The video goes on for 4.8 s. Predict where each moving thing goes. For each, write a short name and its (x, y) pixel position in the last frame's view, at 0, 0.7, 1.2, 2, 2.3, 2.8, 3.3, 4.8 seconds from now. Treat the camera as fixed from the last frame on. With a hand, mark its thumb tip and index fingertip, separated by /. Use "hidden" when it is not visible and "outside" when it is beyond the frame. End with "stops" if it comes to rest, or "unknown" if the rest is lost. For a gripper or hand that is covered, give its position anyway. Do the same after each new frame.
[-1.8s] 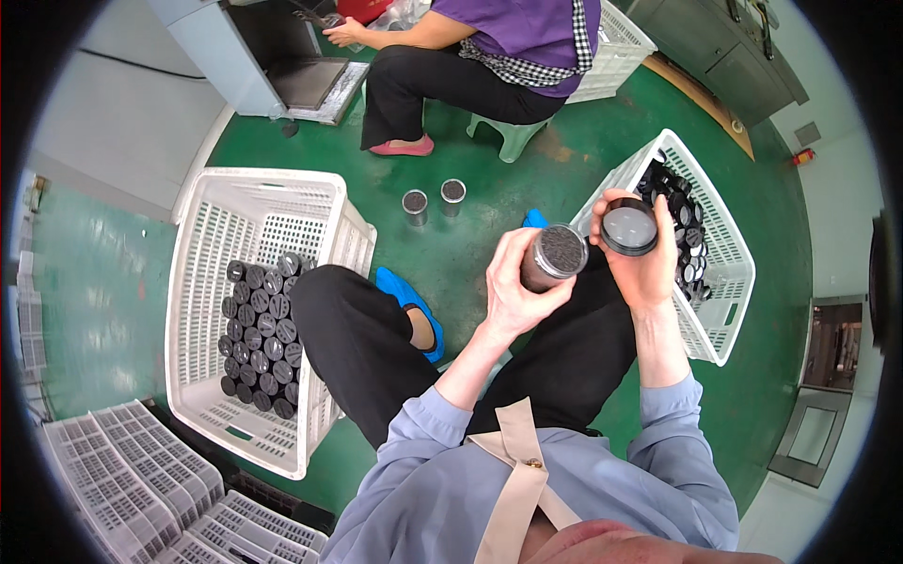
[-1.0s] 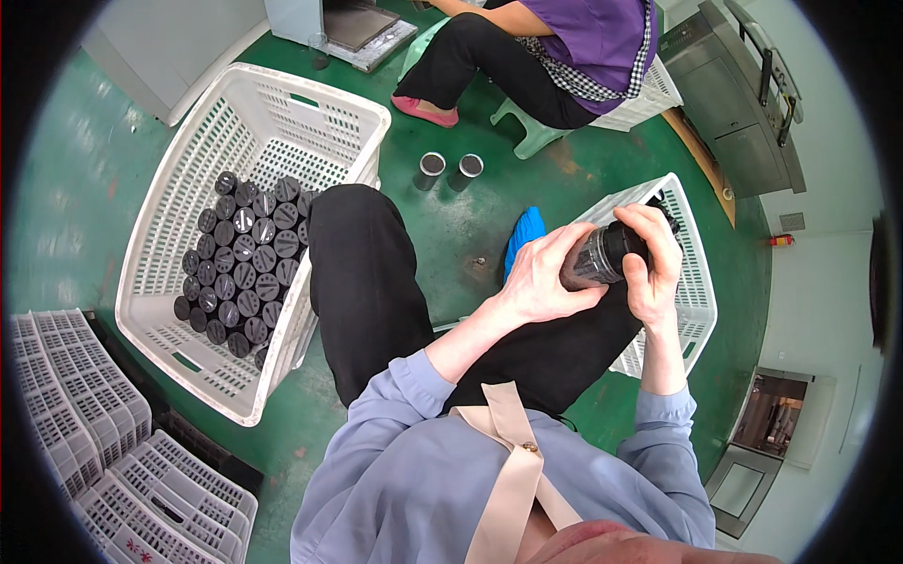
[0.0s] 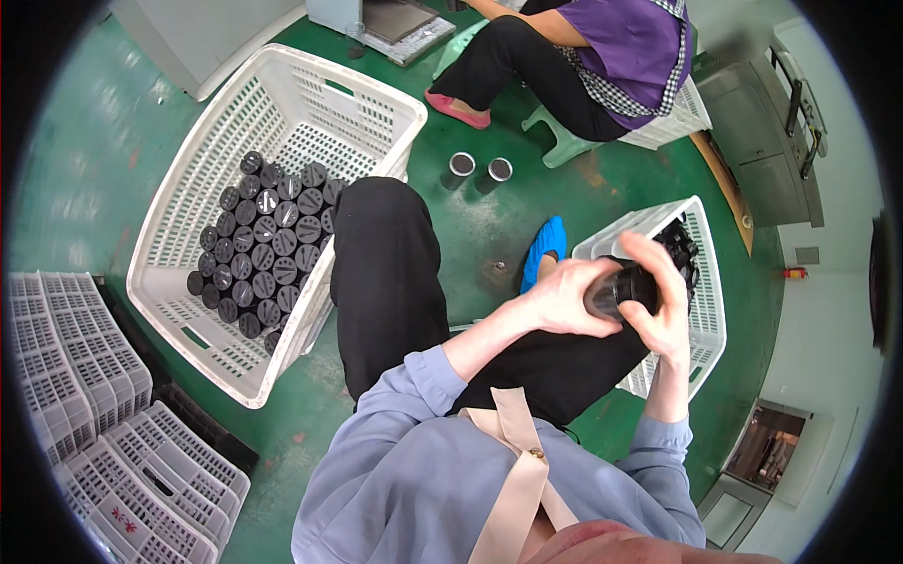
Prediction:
clear jar of dark granules: (607, 295) (603, 286) (611, 293) (610, 284) (617, 293) (618, 316) (614, 310) (285, 160)
black screw lid: (639, 288) (629, 273) (634, 282) (635, 269) (640, 278) (637, 305) (634, 298) (288, 152)
left hand: (613, 329)/(621, 278) (611, 306)/(606, 258) (615, 325)/(619, 281) (615, 300)/(604, 260) (621, 319)/(614, 275) (624, 348)/(626, 309) (627, 336)/(617, 287) (295, 161)/(293, 140)
right hand: (621, 302)/(627, 249) (613, 262)/(615, 242) (624, 281)/(629, 244) (622, 258)/(623, 244) (630, 259)/(629, 257) (631, 281)/(630, 284) (622, 274)/(624, 271) (569, 217)/(569, 198)

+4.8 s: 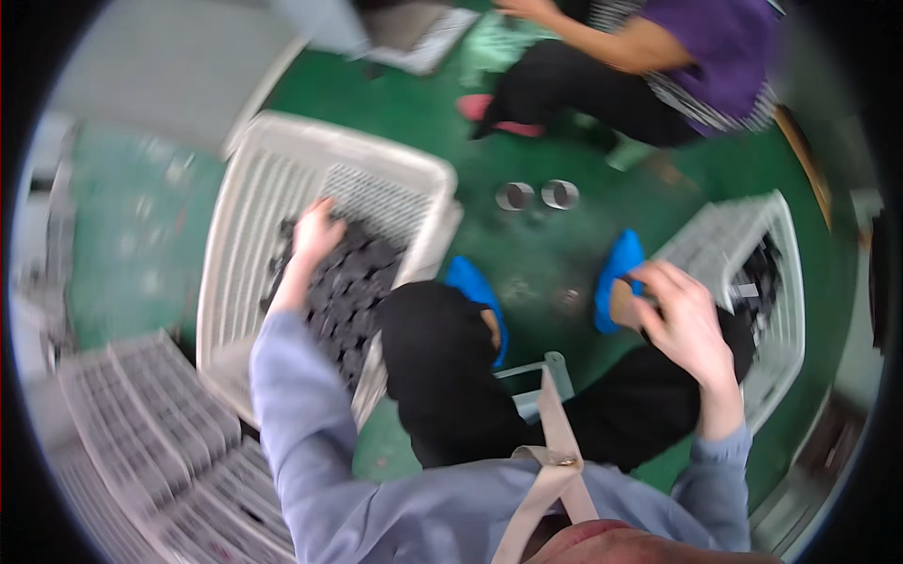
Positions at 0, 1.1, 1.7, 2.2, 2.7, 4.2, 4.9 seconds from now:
clear jar of dark granules: (559, 195) (559, 195) (559, 195) (564, 207) (636, 285) (635, 389) (639, 398)
black screw lid: hidden hidden hidden (737, 286) (767, 347) (672, 383) (676, 390)
left hand: (339, 222)/(333, 198) (759, 400)/(771, 363) (555, 237)/(513, 215) (565, 220)/(543, 200) (624, 291)/(607, 260) (651, 376)/(644, 326) (653, 385)/(653, 339)
right hand: (640, 302)/(641, 278) (731, 278)/(734, 274) (710, 280)/(723, 267) (729, 289)/(750, 279) (744, 358)/(772, 343) (659, 411)/(684, 351) (665, 418)/(670, 363)

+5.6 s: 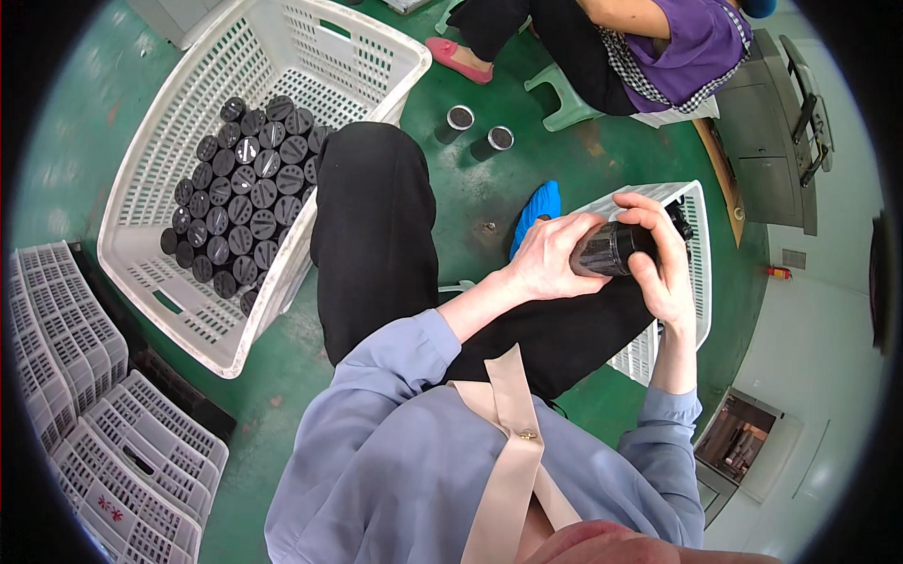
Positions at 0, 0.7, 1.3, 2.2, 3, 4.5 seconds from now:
clear jar of dark granules: (597, 252) (594, 264) (592, 255) (585, 257) (586, 272) (569, 252)
black screw lid: (635, 247) (628, 259) (626, 249) (618, 253) (617, 272) (600, 245)
left hand: (602, 278)/(603, 223) (596, 290)/(610, 235) (598, 279)/(603, 228) (594, 277)/(595, 232) (585, 305)/(603, 259) (581, 271)/(573, 231)
right hand: (625, 257)/(625, 219) (612, 260)/(608, 233) (608, 230)/(610, 217) (601, 233)/(606, 231) (593, 274)/(597, 244) (585, 229)/(592, 224)

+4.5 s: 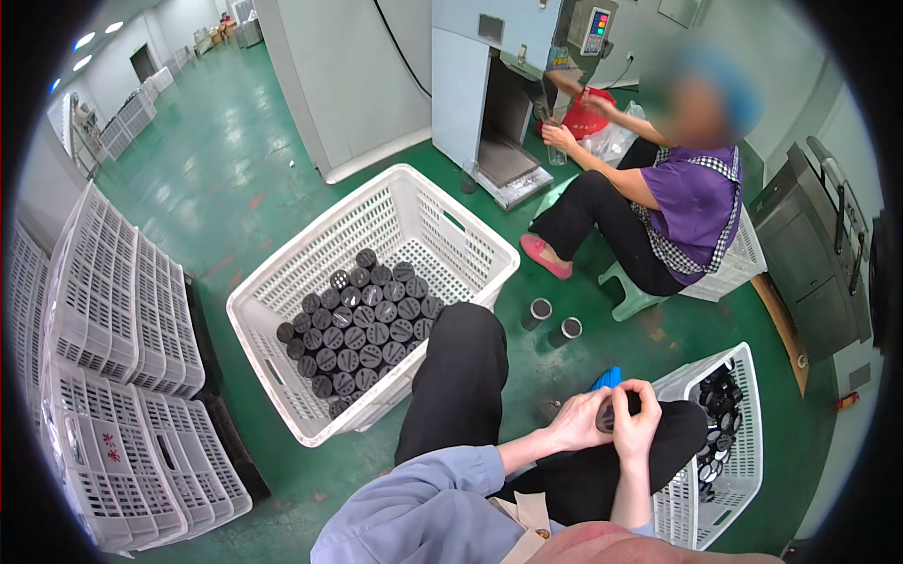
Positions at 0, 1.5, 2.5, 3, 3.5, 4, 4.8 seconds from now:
clear jar of dark granules: (608, 415) (603, 449) (382, 235) (375, 268) hidden hidden hidden
black screw lid: (629, 403) (626, 435) (385, 230) (377, 263) hidden hidden hidden
left hand: (616, 430)/(612, 396) (614, 473)/(614, 448) (394, 239)/(388, 217) (389, 268)/(383, 257) (505, 256)/(518, 227) (543, 363)/(534, 328) (551, 357)/(541, 319)
right hand: (617, 392)/(624, 388) (608, 428)/(613, 430) (625, 360)/(626, 349) (627, 371)/(626, 357) (625, 380)/(630, 362) (723, 376)/(724, 371) (703, 388)/(717, 379)

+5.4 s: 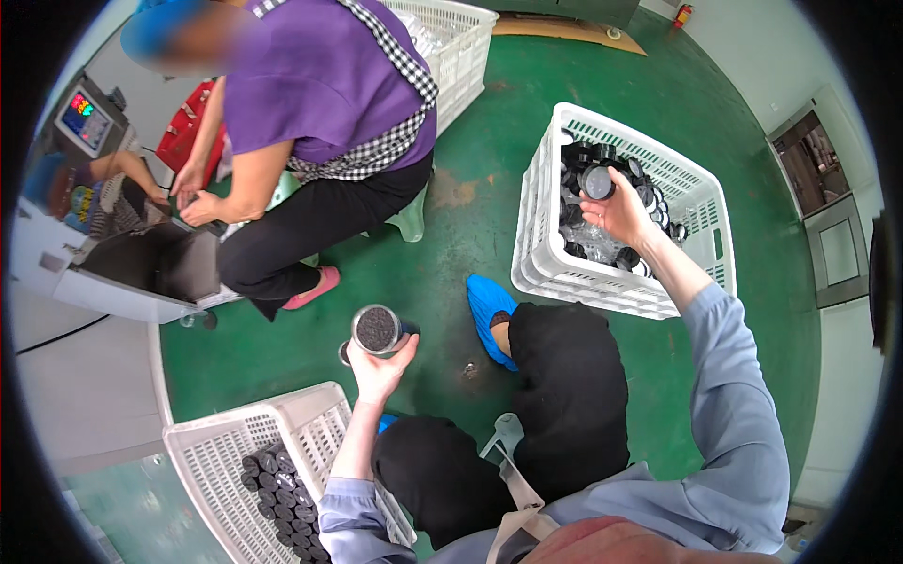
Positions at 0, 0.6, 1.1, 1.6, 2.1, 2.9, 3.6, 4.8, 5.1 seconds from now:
clear jar of dark granules: (378, 331) (470, 482) (517, 437) (523, 443) (518, 437) (538, 443) (500, 430) (500, 440) (508, 438)
black screw lid: (598, 182) (555, 374) (539, 442) (534, 460) (525, 449) (544, 466) (509, 433) (508, 428) (514, 433)
left hand: (415, 338)/(392, 326) (512, 459)/(467, 421) (548, 421)/(499, 391) (551, 431)/(508, 399) (544, 419)/(499, 401) (564, 437)/(545, 398) (528, 415)/(490, 386) (526, 410)/(491, 389) (546, 421)/(507, 386)
right hand: (611, 166)/(585, 181) (620, 378)/(504, 309) (537, 469)/(498, 416) (526, 476)/(496, 439) (509, 457)/(490, 430) (522, 468)/(510, 461) (493, 449)/(471, 416) (486, 435)/(486, 414) (494, 441)/(493, 428)

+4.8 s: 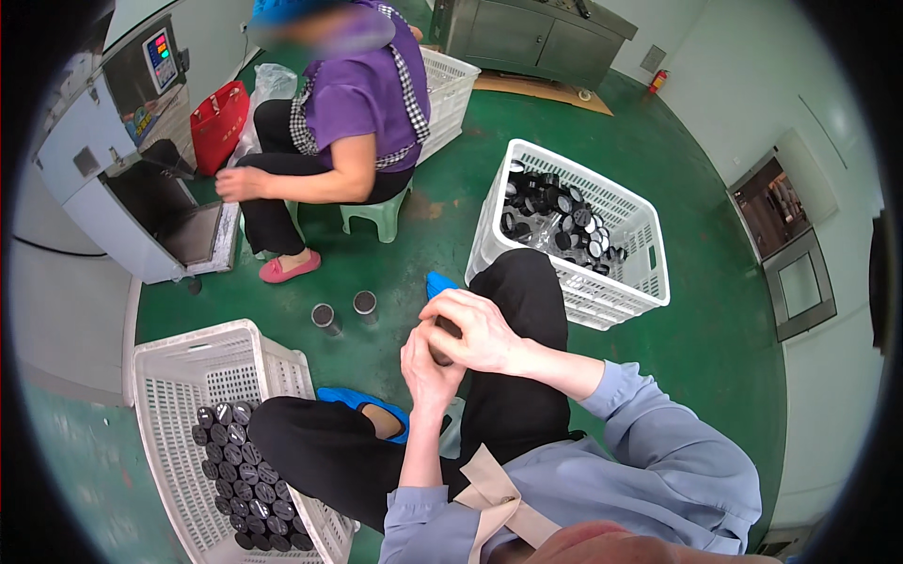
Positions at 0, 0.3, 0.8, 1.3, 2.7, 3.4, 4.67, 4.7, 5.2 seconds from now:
clear jar of dark granules: (442, 348) (446, 344) (444, 346) (466, 346) (502, 377) (316, 391) hidden hidden hidden
black screw lid: (447, 329) (452, 329) (454, 328) (465, 323) (499, 351) (307, 369) hidden hidden hidden
left hand: (465, 345)/(436, 317) (482, 352)/(449, 317) (486, 356)/(458, 326) (493, 350)/(461, 320) (530, 381)/(525, 360) (354, 393)/(293, 358) (208, 406)/(194, 392) (205, 404)/(191, 391) (262, 301)/(268, 292)
right hand: (430, 332)/(431, 315) (435, 334)/(435, 323) (436, 334)/(442, 325) (449, 323)/(448, 317) (478, 354)/(486, 349) (450, 243)/(435, 246) (424, 305)/(413, 296) (426, 308)/(414, 297) (431, 315)/(422, 298)

